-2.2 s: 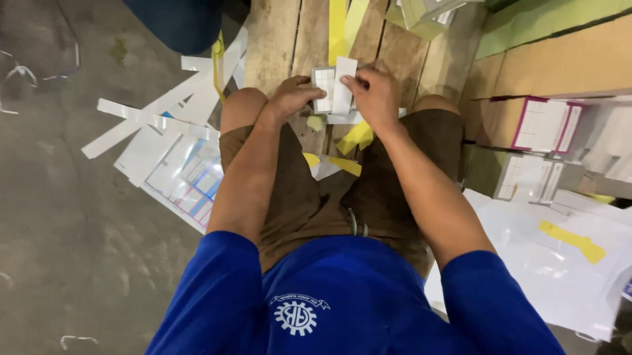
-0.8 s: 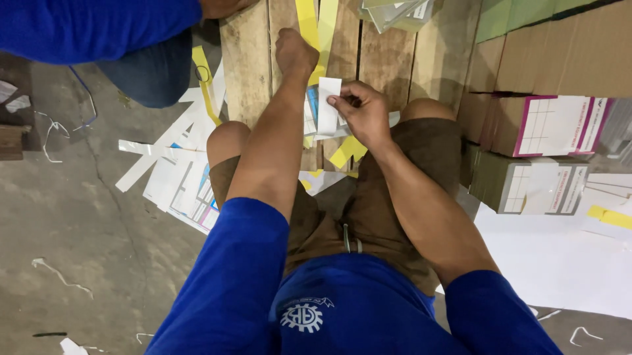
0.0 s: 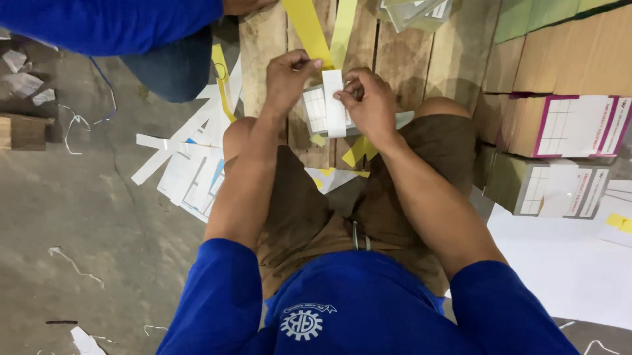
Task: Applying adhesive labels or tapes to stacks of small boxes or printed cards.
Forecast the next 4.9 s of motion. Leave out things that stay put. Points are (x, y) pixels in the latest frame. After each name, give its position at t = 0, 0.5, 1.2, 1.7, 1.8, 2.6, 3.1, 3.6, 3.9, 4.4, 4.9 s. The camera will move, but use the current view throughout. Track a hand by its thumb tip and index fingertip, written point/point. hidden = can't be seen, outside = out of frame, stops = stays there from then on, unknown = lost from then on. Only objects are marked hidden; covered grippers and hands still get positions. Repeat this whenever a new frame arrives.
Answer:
long white adhesive strip with yellow backing: (334, 102) (330, 65) (334, 158) (334, 159) (333, 159) (330, 163) (329, 160) (332, 158) (333, 154) (335, 145) (335, 145)
short white and yellow strip offcut: hidden hidden (345, 13) (355, 12) (361, 12) (409, 52) (421, 77) stops
left hand: (318, 63)/(316, 60) (323, 52)/(318, 51) (327, 66)/(327, 61) (327, 61)/(321, 64) (324, 61)/(320, 61) (329, 67)/(328, 64) (319, 65)/(319, 45) (284, 56)/(315, 80) (289, 61)/(318, 80) (259, 74)/(276, 87) (281, 93)/(306, 102)
right hand: (335, 95)/(346, 76) (339, 151)/(340, 147) (320, 54)/(323, 50) (323, 47)/(325, 43) (324, 47)/(326, 45) (351, 48)/(351, 51) (348, 74)/(360, 53) (322, 52)/(325, 50) (321, 38)/(322, 38) (362, 69)/(373, 49) (352, 115)/(348, 95)

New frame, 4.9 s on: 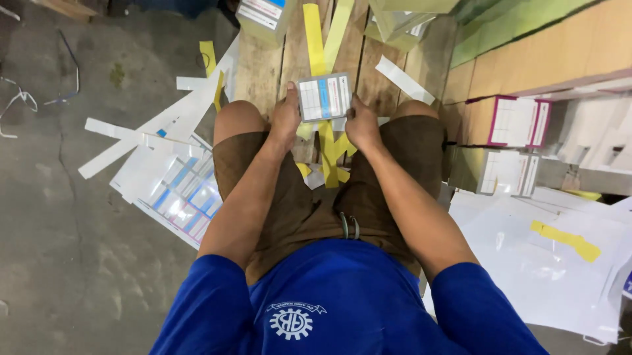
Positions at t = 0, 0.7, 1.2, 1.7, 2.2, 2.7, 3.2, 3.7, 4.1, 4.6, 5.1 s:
stack of printed cards with blue stripe: (324, 98) (337, 109) (339, 107) (343, 105) (346, 108) (351, 112) (348, 108) (334, 107) (329, 105) (324, 102) (324, 102)
left hand: (291, 84)/(310, 99) (320, 138)/(318, 76) (316, 124)/(322, 80) (324, 134)/(324, 78) (322, 124)/(331, 84) (328, 123)/(333, 87) (323, 126)/(333, 83) (309, 98)/(283, 78) (303, 108)/(308, 114) (300, 106)/(299, 105) (294, 111)/(287, 101)
right hand: (352, 114)/(349, 96) (366, 133)/(350, 78) (367, 124)/(351, 79) (367, 126)/(372, 107) (354, 122)/(358, 111) (353, 124)/(360, 109) (352, 123)/(359, 107) (350, 116)/(360, 99) (351, 116)/(351, 102) (337, 156)/(340, 149) (334, 163)/(332, 156)

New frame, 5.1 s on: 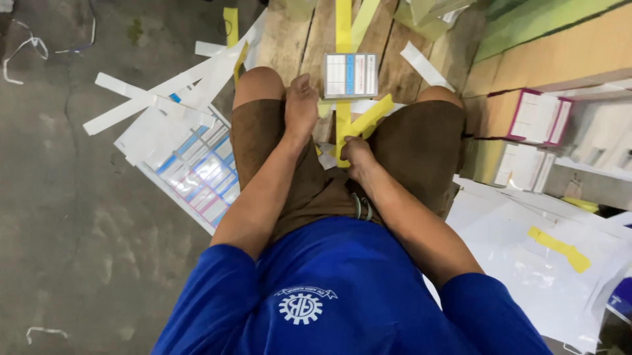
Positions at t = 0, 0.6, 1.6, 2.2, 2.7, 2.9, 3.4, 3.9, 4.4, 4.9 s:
left hand: (314, 89)/(307, 77) (338, 118)/(336, 113) (335, 120)/(336, 118) (334, 121)/(335, 121) stops
right hand: (342, 150)/(340, 142) (342, 120)/(346, 111) (339, 121)/(342, 118) stops

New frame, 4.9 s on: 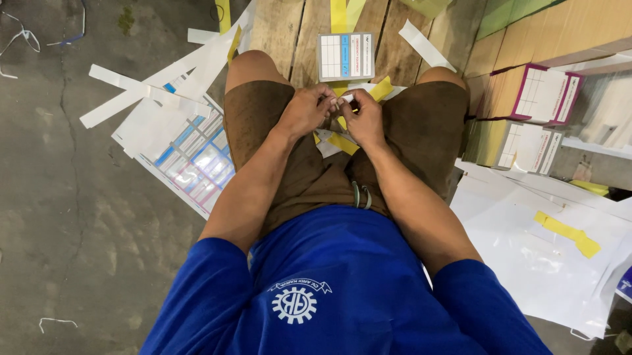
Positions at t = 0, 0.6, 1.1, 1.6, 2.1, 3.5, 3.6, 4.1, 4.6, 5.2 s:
small yellow backing paper scrap: hidden hidden hidden hidden (341, 120) (343, 102) (343, 103) (349, 103) (344, 107) (387, 74)
left hand: (335, 99)/(334, 101) (333, 100)/(332, 98) (333, 103)/(334, 109) (335, 100)/(333, 100) (331, 99)/(330, 95) (326, 108)/(329, 90) (326, 109)/(329, 90) (330, 106)/(330, 93) (331, 110)/(331, 92) (335, 112)/(331, 95)
right hand: (341, 101)/(343, 98) (339, 102)/(341, 95) (339, 107)/(335, 101) (336, 106)/(342, 100) (348, 105)/(347, 108) (346, 98)/(348, 103) (347, 99)/(348, 103) (359, 100)/(357, 100) (340, 109)/(345, 104) (388, 70)/(388, 62)

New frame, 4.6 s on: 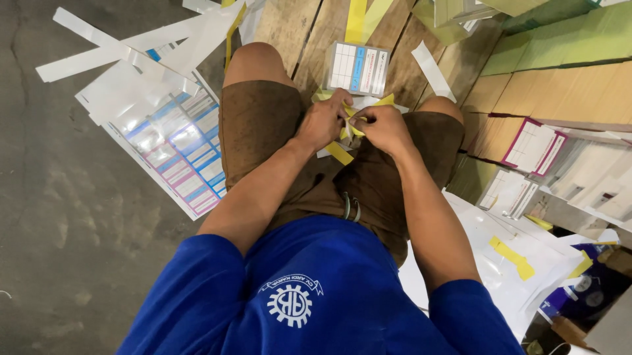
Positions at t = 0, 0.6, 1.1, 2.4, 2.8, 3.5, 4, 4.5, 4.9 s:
long white adhesive strip with yellow backing: (349, 118) (352, 114) (345, 96) (365, 28) (367, 65) (368, 65) (362, 73) stops
small yellow backing paper scrap: (355, 120) (404, 99) (386, 91) stops
left hand: (341, 120)/(346, 103) (345, 123)/(345, 106) (336, 125)/(346, 113) (352, 88)/(355, 72) (347, 97)/(353, 79) (353, 101)/(350, 92) (348, 100)/(349, 89) stops
right hand: (352, 122)/(357, 118) (407, 95)/(408, 88) (380, 4)/outside (373, 26)/(378, 20) (372, 88)/(367, 87) (374, 65)/(374, 60) (368, 98)/(360, 93) (362, 108)/(358, 98) (366, 110)/(365, 104)

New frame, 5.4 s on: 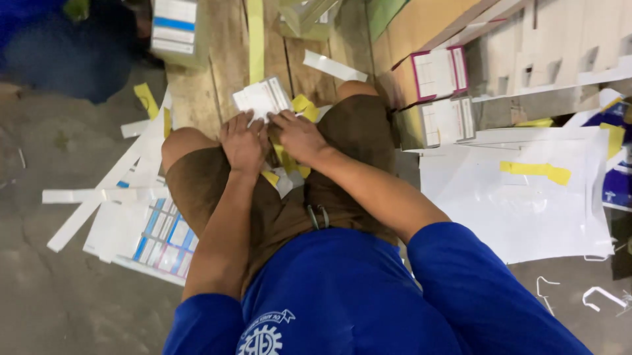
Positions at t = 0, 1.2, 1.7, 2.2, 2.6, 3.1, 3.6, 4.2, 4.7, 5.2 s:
stack of printed cards with blue stripe: (263, 102) (252, 102) (250, 104) (248, 103) (250, 102) (249, 103) (249, 104) (241, 106) (240, 105) (249, 101)
long white adhesive strip with yellow backing: (262, 103) (251, 106) (254, 105) (250, 109) (250, 109) (248, 110) (246, 110) (244, 108) (243, 108) (249, 102)
left hand: (263, 128)/(261, 121) (251, 130)/(251, 123) (250, 131)/(250, 125) (246, 132)/(248, 123) (250, 128)/(249, 127) (252, 131)/(249, 128) (251, 127)/(246, 127) (246, 125)/(243, 128) (248, 124)/(245, 129) (254, 125)/(245, 122)
right hand: (288, 143)/(273, 129) (281, 156)/(278, 151) (277, 137)/(273, 138) (275, 141)/(266, 133) (265, 123)/(258, 119) (264, 121)/(260, 118) (257, 125)/(249, 108) (245, 105)/(246, 96) (241, 100)/(249, 94) (243, 81)/(266, 81)

